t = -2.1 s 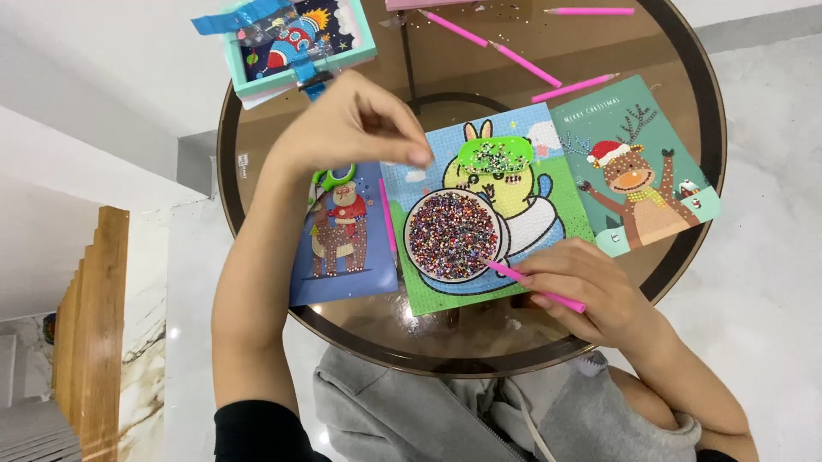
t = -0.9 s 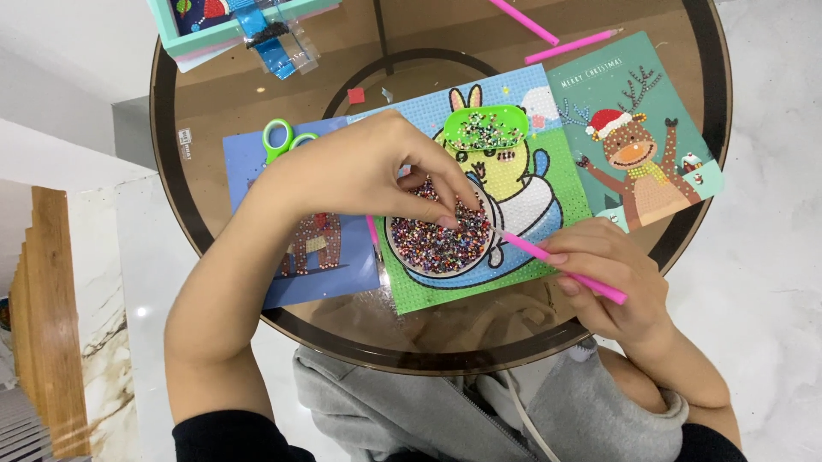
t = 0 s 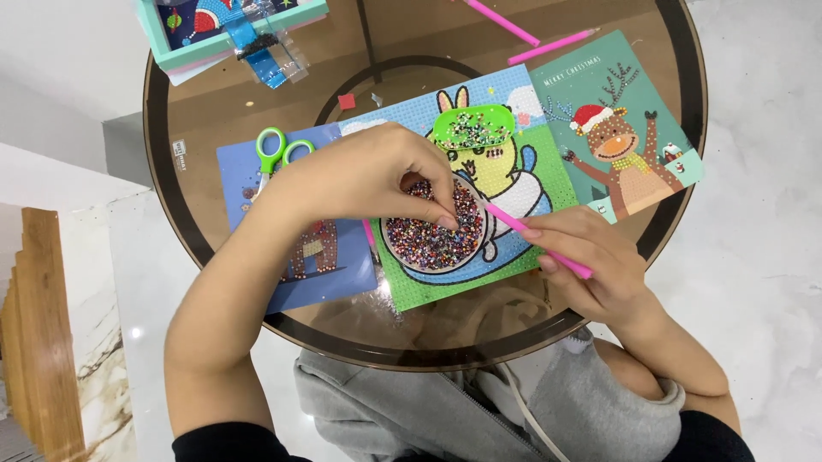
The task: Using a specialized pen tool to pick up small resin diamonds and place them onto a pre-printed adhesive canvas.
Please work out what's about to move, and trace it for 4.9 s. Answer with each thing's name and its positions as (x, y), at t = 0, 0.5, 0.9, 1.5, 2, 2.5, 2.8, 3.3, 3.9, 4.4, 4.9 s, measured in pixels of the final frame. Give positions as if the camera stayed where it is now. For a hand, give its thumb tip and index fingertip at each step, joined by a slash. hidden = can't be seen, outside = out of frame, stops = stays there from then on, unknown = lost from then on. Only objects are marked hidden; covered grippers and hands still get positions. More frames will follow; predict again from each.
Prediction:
pink diamond painting pen: (537, 240) (525, 235) (521, 246) (435, 58) (438, 94) (438, 79) (435, 77) (439, 80) (440, 92) (439, 96) (445, 98)
left hand: (453, 225)/(457, 219) (470, 191)/(476, 178) (491, 223)/(491, 210) (442, 108)/(436, 85) (453, 128)/(446, 113) (455, 114)/(458, 111) (449, 99)/(448, 122) (454, 105)/(457, 76) (452, 101)/(442, 95) (452, 99)/(442, 96) (457, 102)/(449, 96)
right hand: (541, 257)/(524, 234) (531, 253)/(515, 229) (530, 263)/(512, 234) (522, 268)/(514, 255) (511, 274)/(512, 266) (515, 274)/(515, 264) (516, 269)/(513, 260) (514, 271)/(512, 263) (497, 268)/(499, 219) (491, 282)/(494, 206) (486, 284)/(477, 221)

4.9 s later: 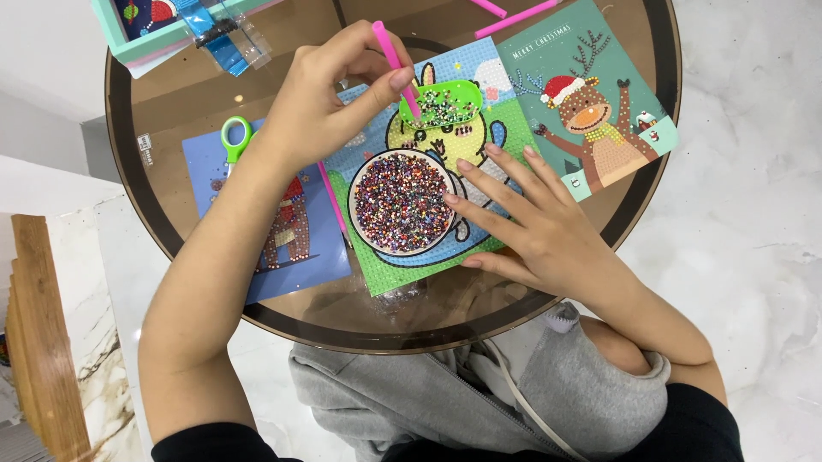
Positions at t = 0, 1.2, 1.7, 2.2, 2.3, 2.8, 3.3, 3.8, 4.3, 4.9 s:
pink diamond painting pen: (398, 72) (388, 54) (342, 28) (387, 56) (399, 64) (408, 74) (399, 68) (323, 56) (310, 59) (317, 53)
left hand: (410, 75)/(403, 70) (404, 65)/(394, 55) (355, 28)/outside (405, 73)/(397, 54) (414, 83)/(404, 70) (420, 93)/(415, 73) (414, 81)/(408, 72) (340, 70)/(350, 60) (319, 75)/(340, 66) (331, 69)/(341, 58)
right hand: (461, 263)/(446, 199) (484, 218)/(512, 132) (489, 218)/(518, 131) (484, 218)/(508, 134) (483, 217)/(505, 134) (482, 221)/(501, 138) (481, 223)/(501, 139) (484, 224)/(499, 142) (486, 222)/(496, 146) (486, 225)/(496, 151)

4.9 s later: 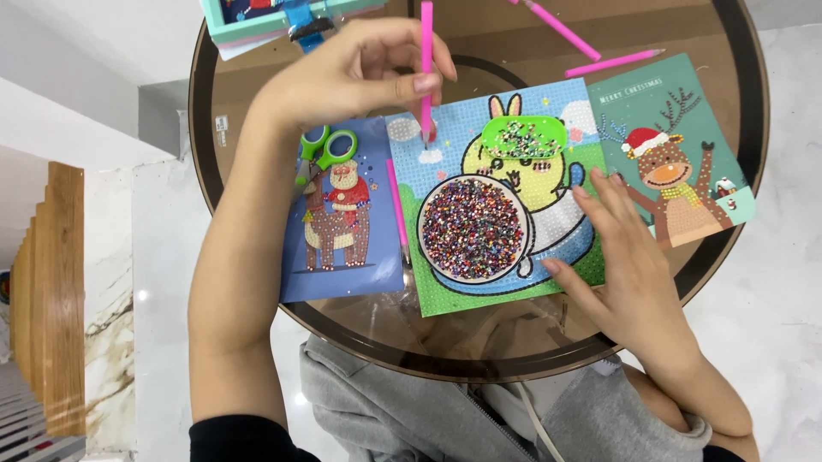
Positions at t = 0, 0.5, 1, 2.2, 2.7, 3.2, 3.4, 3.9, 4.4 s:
pink diamond painting pen: (426, 72) (452, 69) (454, 81) (458, 115) (464, 127) (461, 122) stops
left hand: (437, 90)/(447, 80) (466, 88)/(470, 84) (473, 99)/(447, 101) (450, 142)/(449, 130) (453, 142)/(450, 138) (451, 141)/(456, 138) (459, 147)/(459, 132) stops
right hand: (549, 265)/(575, 194) (523, 313)/(576, 204) (490, 294)/(526, 186) (502, 280)/(529, 195) stops

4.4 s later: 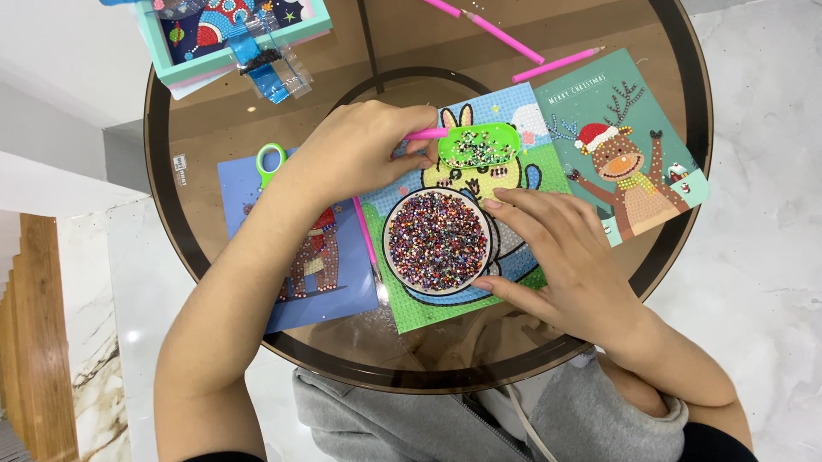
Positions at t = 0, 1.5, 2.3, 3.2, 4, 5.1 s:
left hand: (419, 160)/(418, 148) (403, 149)/(404, 154) (405, 154)/(402, 160) (420, 148)/(404, 161) (424, 156)/(401, 154) (426, 147)/(405, 155)

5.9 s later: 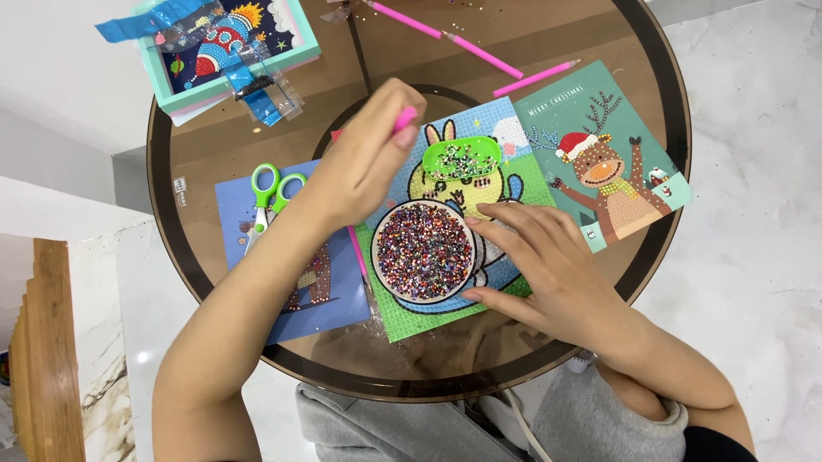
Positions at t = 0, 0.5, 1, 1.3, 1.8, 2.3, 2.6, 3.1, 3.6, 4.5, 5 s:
pink diamond painting pen: (403, 122) (413, 134) (424, 141) (424, 141) (425, 144) (420, 140) (424, 143) stops
left hand: (410, 123)/(414, 138) (419, 133)/(421, 147) (431, 138)/(432, 151) (429, 136)/(428, 153) (431, 139)/(430, 154) (426, 134)/(429, 151) (429, 138)/(426, 156) (430, 141)/(429, 155) (430, 141)/(427, 157) (434, 144)/(431, 156) (437, 144)/(433, 158)
right hand: (467, 295)/(467, 222) (466, 293)/(467, 222) (466, 293)/(467, 222) (466, 294)/(467, 224) (467, 294)/(465, 222) (467, 295)/(465, 223) (467, 294)/(466, 224) (466, 294)/(467, 224) (466, 295)/(467, 223) (466, 294)/(467, 224) (477, 254)/(482, 171)

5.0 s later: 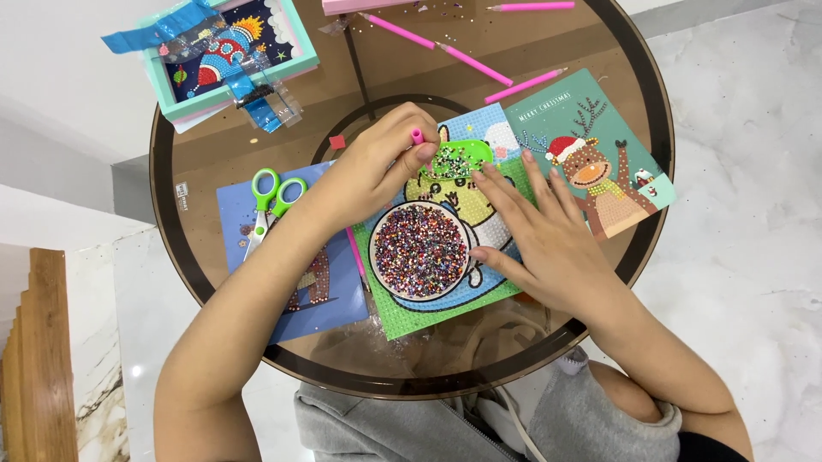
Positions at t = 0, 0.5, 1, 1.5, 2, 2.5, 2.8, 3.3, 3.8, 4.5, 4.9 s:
left hand: (432, 147)/(428, 161) (426, 145)/(421, 161) (430, 148)/(429, 161) (426, 144)/(423, 158) (424, 139)/(428, 152) (423, 138)/(428, 157) (423, 142)/(428, 159) (426, 144)/(426, 161) (429, 147)/(424, 163) (418, 138)/(421, 153) (430, 147)/(424, 163)

